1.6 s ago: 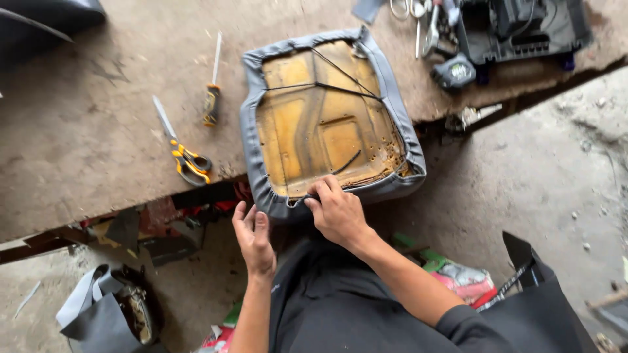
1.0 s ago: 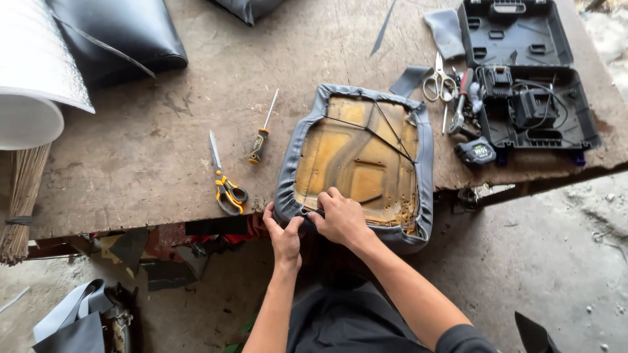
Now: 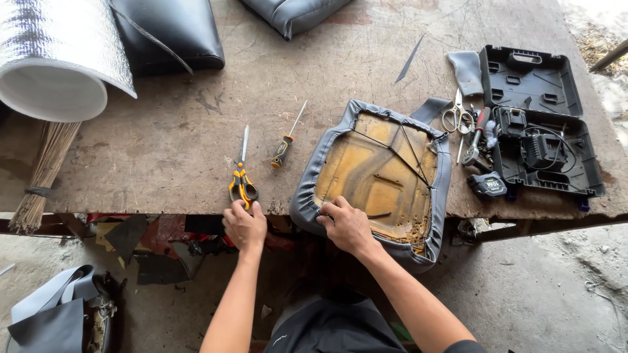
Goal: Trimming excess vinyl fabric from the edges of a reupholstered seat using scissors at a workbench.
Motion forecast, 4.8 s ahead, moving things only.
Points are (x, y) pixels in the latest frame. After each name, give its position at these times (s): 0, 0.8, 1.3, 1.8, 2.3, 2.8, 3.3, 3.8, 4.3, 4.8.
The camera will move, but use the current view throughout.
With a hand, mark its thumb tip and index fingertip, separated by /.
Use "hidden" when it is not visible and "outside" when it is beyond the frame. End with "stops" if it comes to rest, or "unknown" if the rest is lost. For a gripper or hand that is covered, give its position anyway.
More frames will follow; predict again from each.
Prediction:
seat with gray vinyl cover: (375, 182) (374, 181) (377, 181) (378, 184) (386, 192) (378, 193) (370, 190) (367, 190) (369, 186) (368, 184)
orange and black scissors: (241, 176) (240, 175) (237, 212) (256, 340) outside outside (292, 350) (284, 349) (291, 340) (302, 324)
left hand: (256, 204)/(242, 204) (243, 197)/(234, 201) (228, 238)/(220, 236) (281, 346)/outside outside outside outside outside outside (326, 344)/(315, 350)
right hand: (319, 219)/(322, 216) (332, 224)/(329, 219) (327, 217)/(333, 213) (325, 219)/(333, 213) (329, 220)/(325, 205) (312, 221)/(319, 214) (310, 211)/(320, 212) (314, 213)/(323, 214) (318, 216)/(317, 208) (321, 220)/(319, 211)

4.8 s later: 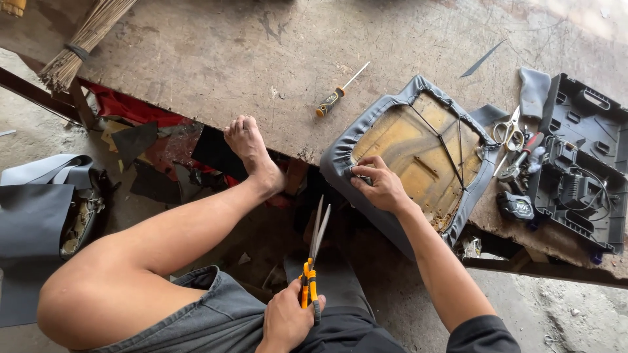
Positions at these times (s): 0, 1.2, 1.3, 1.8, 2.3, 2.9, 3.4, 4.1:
seat with gray vinyl cover: (412, 162) (418, 164) (418, 166) (421, 167) (426, 169) (425, 170) (429, 169) (414, 167)
orange and black scissors: (310, 269) (274, 179) (279, 163) (361, 143) (387, 118) (376, 132) (388, 121) (426, 137)
left hand: (322, 297)/(308, 299) (274, 191)/(239, 203) (246, 166)/(240, 167) (346, 128)/(335, 128) (380, 121)/(382, 129) (395, 144)/(381, 147) (388, 111)/(384, 126) (422, 125)/(417, 129)
right hand: (352, 181)/(350, 174) (357, 186)/(362, 179) (357, 187)/(361, 179) (357, 184)/(360, 179) (357, 184)/(361, 179) (358, 186)/(358, 181) (363, 184)/(369, 176) (367, 184)/(362, 171)

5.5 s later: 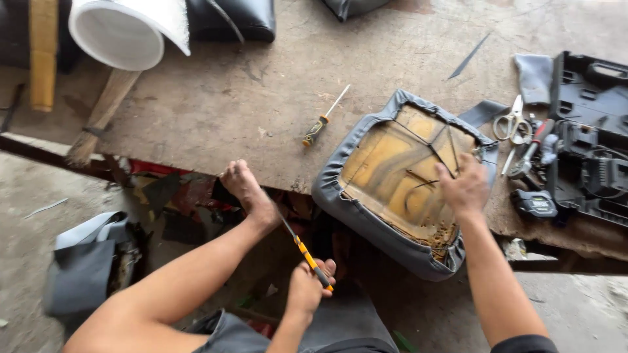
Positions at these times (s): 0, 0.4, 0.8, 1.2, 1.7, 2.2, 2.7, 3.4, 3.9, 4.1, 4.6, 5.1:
seat with gray vinyl cover: (404, 181) (401, 183) (381, 213) (362, 197) (361, 199) (364, 197) (362, 206) (340, 236) (344, 244) (351, 242) stops
orange and black scissors: (303, 250) (340, 233) (283, 204) (268, 155) (265, 158) (265, 163) (235, 207) (281, 125) (309, 137) (306, 140) (303, 142) (302, 143)
short black cord piece: (425, 183) (458, 181) (423, 242) (376, 260) (506, 193) (498, 143) stops
left hand: (330, 264)/(324, 266) (374, 243)/(356, 239) (321, 214)/(306, 210) (300, 169)/(295, 176) (301, 176)/(285, 174) (299, 173)/(281, 176) (267, 219)/(257, 222) (293, 151)/(280, 148) (308, 163)/(298, 152) stops
right hand: (435, 164)/(458, 155) (463, 191)/(475, 204) (421, 268)/(419, 283) (377, 283)/(379, 282) (529, 164)/(523, 171) (438, 166)/(447, 159) (445, 180)/(451, 179) (400, 310)/(411, 324) (439, 244)/(451, 249) (437, 180)/(443, 176) (427, 182)/(430, 175) (430, 182)/(428, 172)

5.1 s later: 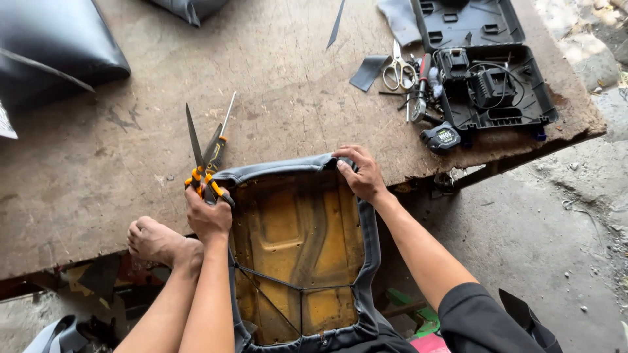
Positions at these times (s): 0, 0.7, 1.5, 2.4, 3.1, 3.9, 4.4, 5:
orange and black scissors: (202, 175) (201, 175) (204, 176) (279, 224) (332, 238) (334, 221) (332, 222) (339, 225)
left hand: (219, 190)/(202, 188) (219, 192)/(202, 189) (222, 191)/(202, 190) (299, 248)/(288, 249) (348, 255)/(342, 273) (343, 232)/(346, 256) (345, 244)/(344, 257) (357, 248)/(352, 257)

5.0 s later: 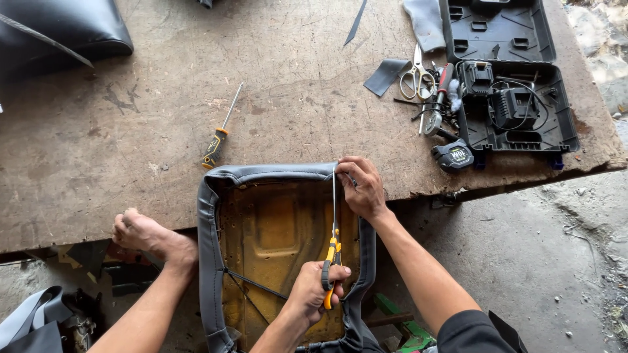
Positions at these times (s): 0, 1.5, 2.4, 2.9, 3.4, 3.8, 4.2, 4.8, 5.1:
orange and black scissors: (334, 243) (333, 242) (275, 284) (147, 185) (161, 160) stops
gold and silver scissors: (417, 75) (417, 75) (417, 75) (417, 75) (416, 66) (398, 101) (318, 230) (307, 248) (321, 225)
left hand: (350, 269)/(344, 278) (351, 265)/(341, 272) (182, 207)/(162, 196) (165, 209)/(155, 220) (172, 191)/(159, 186) (205, 198)/(203, 193) (314, 262)/(321, 254) (326, 256)/(314, 268) (336, 237)/(327, 255)
right hand: (338, 174)/(336, 171) (339, 172)/(336, 170) (368, 143)/(368, 138) (392, 98)/(406, 81) (412, 89)/(412, 86) (403, 158)/(393, 158) (310, 289)/(310, 290) (338, 181)/(338, 158) (334, 172)/(332, 166)

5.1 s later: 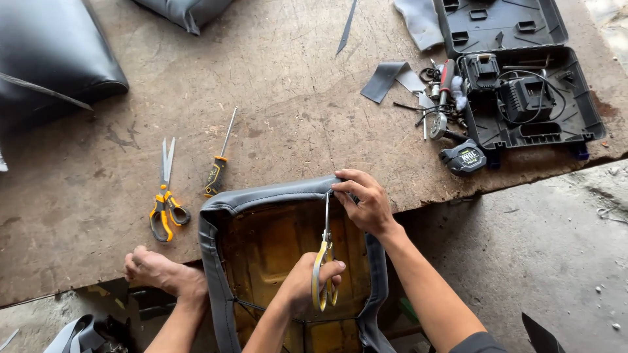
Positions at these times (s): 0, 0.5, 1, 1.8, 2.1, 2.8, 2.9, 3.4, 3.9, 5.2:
gold and silver scissors: (326, 253) (328, 245) (329, 242) stops
left hand: (342, 264)/(336, 284) (347, 254)/(346, 270) (346, 257)/(337, 267) stops

